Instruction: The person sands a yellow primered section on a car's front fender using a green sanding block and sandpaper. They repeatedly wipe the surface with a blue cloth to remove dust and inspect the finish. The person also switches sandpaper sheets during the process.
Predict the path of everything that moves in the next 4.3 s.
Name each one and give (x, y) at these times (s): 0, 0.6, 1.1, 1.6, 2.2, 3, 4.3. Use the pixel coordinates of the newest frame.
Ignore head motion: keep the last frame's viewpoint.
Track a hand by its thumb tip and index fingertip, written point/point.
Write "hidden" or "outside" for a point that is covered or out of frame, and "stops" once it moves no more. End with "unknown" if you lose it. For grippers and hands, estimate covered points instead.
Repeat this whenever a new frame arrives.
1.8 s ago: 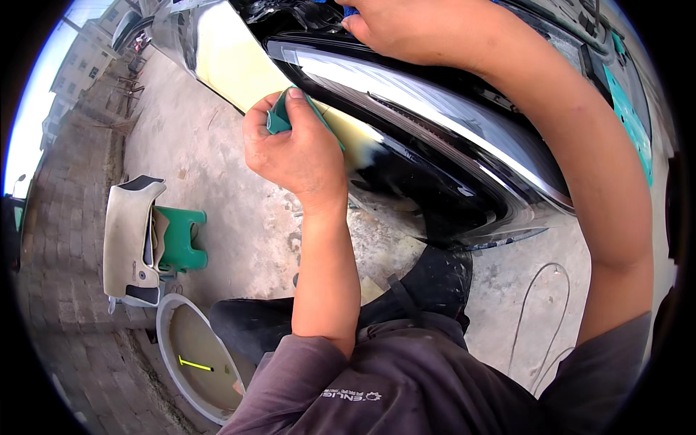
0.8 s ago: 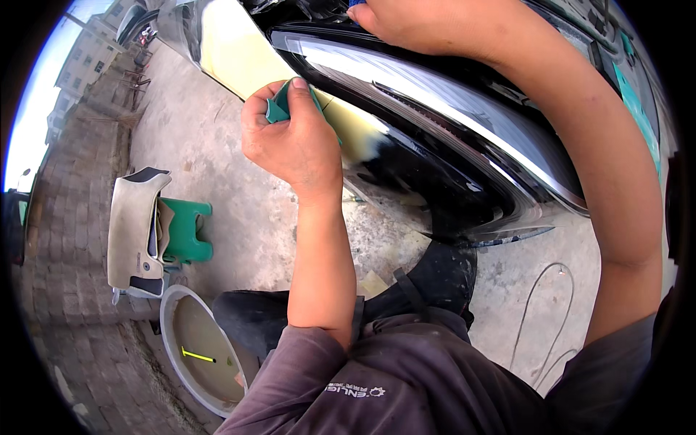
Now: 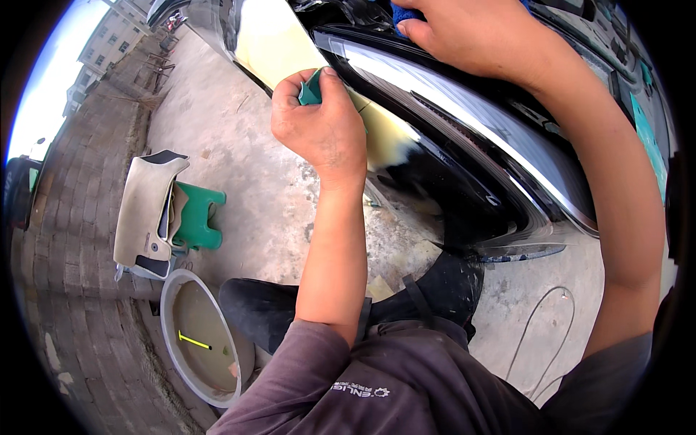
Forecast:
green perforated sandpaper sheet: (311, 90) (317, 96) (280, 28) (277, 45) (254, 2) (285, 13) (267, 166)
blue cloth: (407, 15) (401, 7) (402, 8) outside outside outside (375, 13)
left hand: (325, 72)/(316, 75) (328, 70)/(319, 74) (299, 17)/(286, 24) (296, 22)/(283, 30) outside (306, 10)/(292, 18) (267, 149)/(262, 153)
right hand: (416, 27)/(424, 16) (414, 26)/(422, 15) (417, 28)/(427, 19) (423, 34)/(436, 31) (413, 25)/(418, 16) (434, 16)/outside (291, 9)/(295, 2)

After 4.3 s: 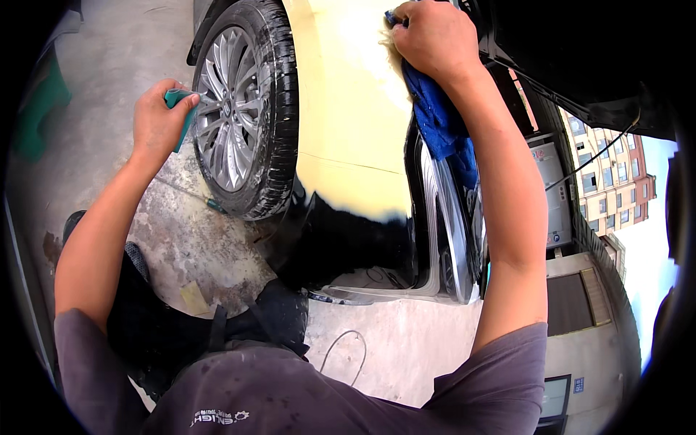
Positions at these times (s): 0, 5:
blue cloth: (437, 114) (473, 207)
left hand: (199, 91)/(187, 91) (33, 211)/(28, 208)
right hand: (403, 39)/(405, 35) (182, 255)/(180, 230)

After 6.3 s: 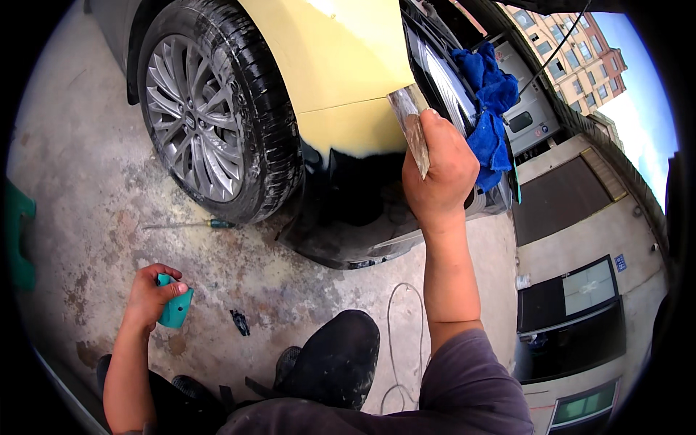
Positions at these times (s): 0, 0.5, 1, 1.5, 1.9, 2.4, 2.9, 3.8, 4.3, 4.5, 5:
green perforated sandpaper sheet: (174, 303) (172, 303) (168, 304) (167, 304) (170, 306) (184, 280) (284, 250) (219, 227) (257, 270) (260, 274) (277, 287)
flat yellowish metal scraper: (410, 127) (411, 94) (411, 119) (390, 103) (370, 61) (277, 261) (314, 260) (306, 265) (288, 273) (296, 278) (308, 288)
left hand: (186, 290)/(178, 278) (183, 289)/(176, 280) (178, 289)/(172, 280) (178, 290)/(171, 281) (181, 291)/(175, 283) (182, 267)/(179, 249) (298, 245)/(290, 221) (210, 246)/(218, 202) (255, 284)/(255, 231) (255, 282)/(257, 230) (283, 298)/(279, 242)
right hand: (417, 132)/(420, 110) (418, 122)/(419, 94) (418, 127)/(421, 106) (412, 126)/(406, 102) (393, 99)/(389, 78) (275, 270)/(275, 268) (313, 264)/(304, 253) (305, 273)/(295, 265) (291, 275)/(277, 264) (298, 282)/(288, 278) (312, 287)/(297, 282)

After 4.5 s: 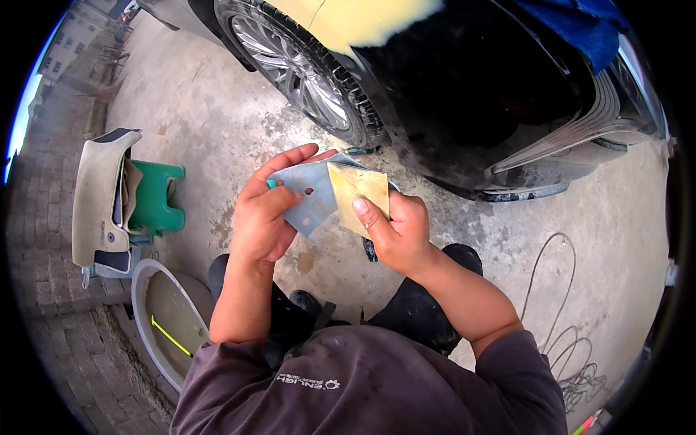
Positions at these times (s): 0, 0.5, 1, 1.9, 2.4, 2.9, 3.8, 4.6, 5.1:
green perforated sandpaper sheet: (311, 190) (321, 204) (343, 210) (358, 204) (350, 218) (337, 277) (348, 60) outside outside
flat yellowish metal scraper: (359, 197) (368, 210) (373, 216) (372, 219) (364, 229) (318, 298) (272, 43) outside outside
left hand: (297, 197)/(315, 149) (313, 213)/(330, 158) (313, 198)/(333, 176) (349, 185)/(352, 175) (348, 198)/(352, 198) (342, 245)/(345, 244) unknown
right hand: (356, 201)/(353, 197) (367, 208)/(359, 202) (366, 214)/(354, 201) (368, 203)/(372, 183) (389, 218)/(365, 192) (334, 261)/(342, 243) (405, 56)/(397, 74) outside outside

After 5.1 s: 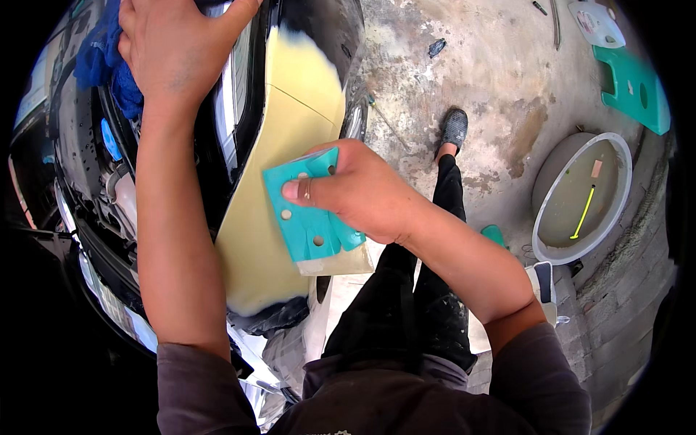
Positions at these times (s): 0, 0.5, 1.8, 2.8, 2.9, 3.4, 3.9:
green perforated sandpaper sheet: (310, 207) (311, 122) (296, 151) (304, 143) (304, 145) (313, 106) (313, 106)
blue cloth: (107, 57) (106, 66) (113, 43) (119, 40) (116, 42) (112, 55) (112, 52)
flat yellowish metal scraper: (329, 254) (320, 179) (297, 210) (317, 206) (318, 205) (325, 166) (316, 166)
left hand: (235, 2)/outside outside outside (257, 3)/outside (259, 5)/outside outside outside
right hand: (290, 171)/(289, 172) (288, 100)/(287, 101) (280, 122)/(281, 126) (288, 123)/(294, 139) (293, 117)/(298, 133) (293, 86)/(296, 84) (292, 77)/(292, 86)

